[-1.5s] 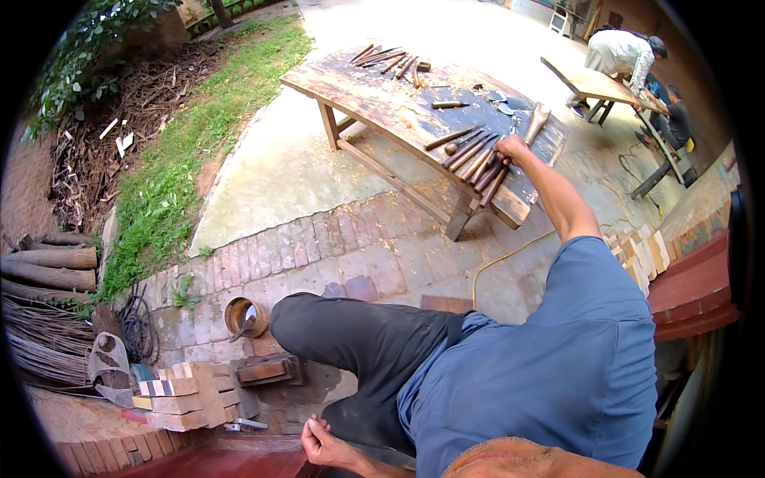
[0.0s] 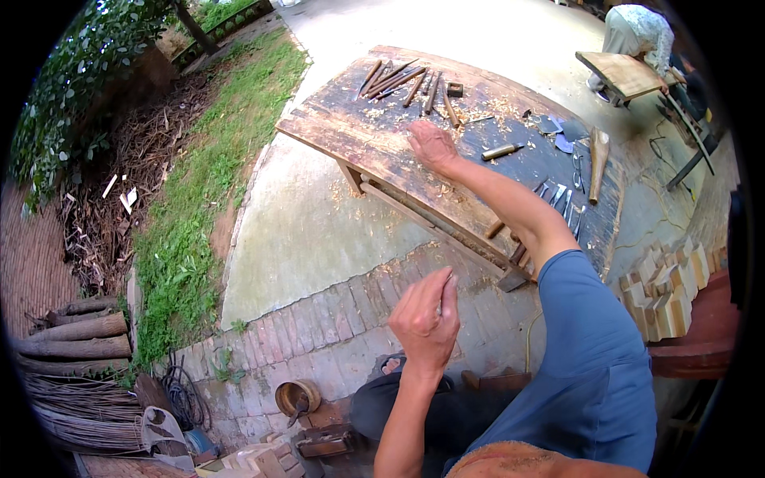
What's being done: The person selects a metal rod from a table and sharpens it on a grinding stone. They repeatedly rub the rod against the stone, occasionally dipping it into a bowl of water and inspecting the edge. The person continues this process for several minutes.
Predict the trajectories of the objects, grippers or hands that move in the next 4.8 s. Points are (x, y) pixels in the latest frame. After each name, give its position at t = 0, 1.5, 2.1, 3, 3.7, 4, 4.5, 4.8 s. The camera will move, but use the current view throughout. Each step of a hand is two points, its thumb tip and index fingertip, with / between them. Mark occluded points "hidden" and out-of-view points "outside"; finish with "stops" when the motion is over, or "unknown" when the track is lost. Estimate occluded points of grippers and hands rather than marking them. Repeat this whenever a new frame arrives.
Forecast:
slim chisel with brown wooden handle: (414, 90) (418, 96) (441, 161) (453, 185) stops
left hand: (449, 280)/(447, 271) (487, 274)/(481, 234) (492, 270)/(490, 231) (496, 275)/(498, 249) (485, 272)/(484, 267) (485, 274)/(487, 264) (485, 276)/(490, 264) (481, 274)/(493, 263)
right hand: (409, 139)/(410, 129) (432, 118)/(434, 122) (453, 202)/(454, 192) (407, 146)/(405, 137) (358, 114)/(365, 99) (366, 117)/(382, 111) (384, 111)/(401, 107) (408, 117)/(412, 116)

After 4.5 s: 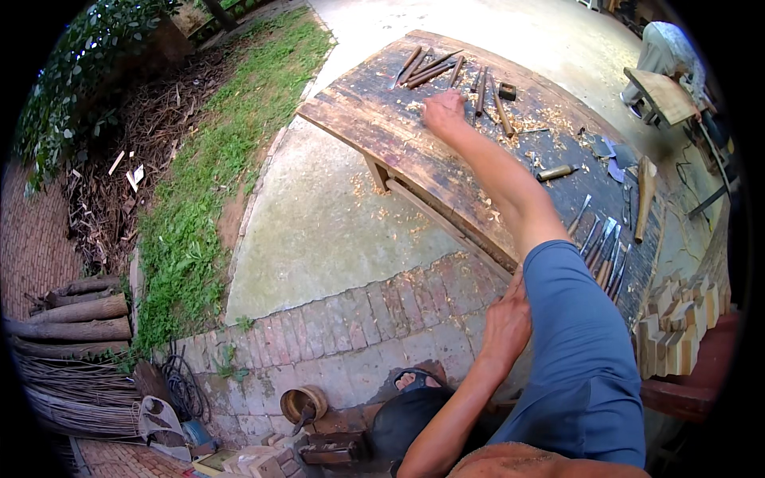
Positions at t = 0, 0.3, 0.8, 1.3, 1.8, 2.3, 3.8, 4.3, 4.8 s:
chisel with thick reddish-brown handle: (455, 74) (453, 81) (454, 76) (439, 95) (519, 187) (510, 193) stops
left hand: (523, 310)/(528, 296) (519, 308)/(532, 296) (518, 306)/(540, 283) (521, 299)/(546, 279) (515, 301)/(542, 278) (515, 304)/(542, 281) (533, 313)/(530, 300) (531, 316)/(530, 304) (523, 307)/(527, 293)
right hand: (422, 106)/(440, 104) (448, 117)/(452, 116) (471, 97)/(473, 96) (484, 99)/(484, 103) (535, 126)/(534, 132) (503, 113)/(515, 114) (404, 101)/(410, 82) (407, 102)/(415, 85) (423, 105)/(432, 103)

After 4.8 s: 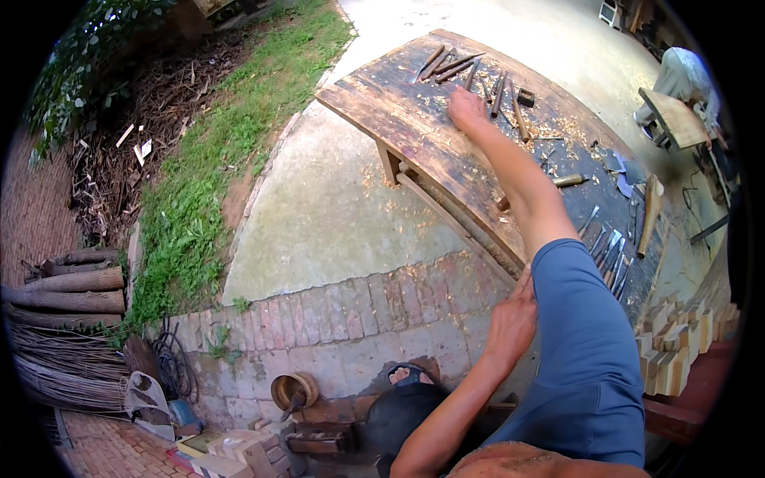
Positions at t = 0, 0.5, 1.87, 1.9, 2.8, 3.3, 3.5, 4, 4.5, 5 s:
dark-handled chisel with flared flat blade: (471, 76) (510, 95) outside outside outside outside outside outside outside outside
left hand: (528, 309)/(533, 296) (533, 300)/(556, 282) outside outside outside outside outside outside unknown
right hand: (447, 101)/(456, 101) (534, 95)/(532, 89) outside outside outside outside outside outside outside outside

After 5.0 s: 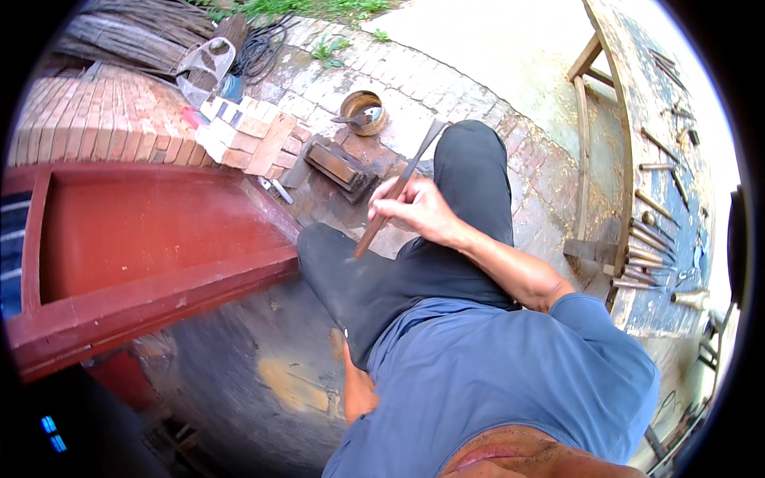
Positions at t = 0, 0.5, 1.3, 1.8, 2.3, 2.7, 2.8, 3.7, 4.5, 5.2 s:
dark-handled chisel with flared flat blade: (397, 189) (504, 103) (500, 173) (584, 187) (610, 202) (615, 208) (609, 197) (430, 165) (372, 179) (366, 176)
right hand: (379, 205)/(374, 205) (493, 131)/(492, 115) (494, 187)/(500, 178) (575, 198)/(578, 193) (601, 209)/(605, 207) (605, 200)/(604, 195) (598, 194)/(598, 186) (434, 174)/(428, 162) (381, 187)/(373, 179) (377, 184)/(367, 176)

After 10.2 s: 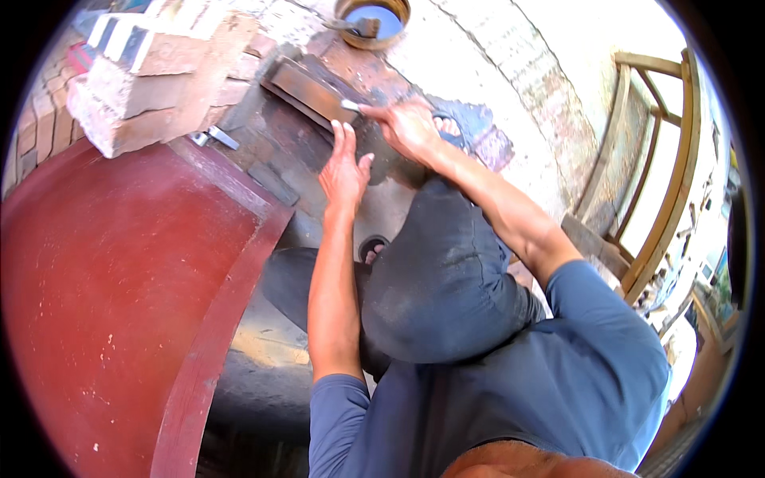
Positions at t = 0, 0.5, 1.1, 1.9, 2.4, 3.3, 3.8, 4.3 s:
dark-handled chisel with flared flat blade: (365, 110) (375, 117) (377, 120) (365, 108) (370, 113) (363, 110) (375, 120) (363, 110)

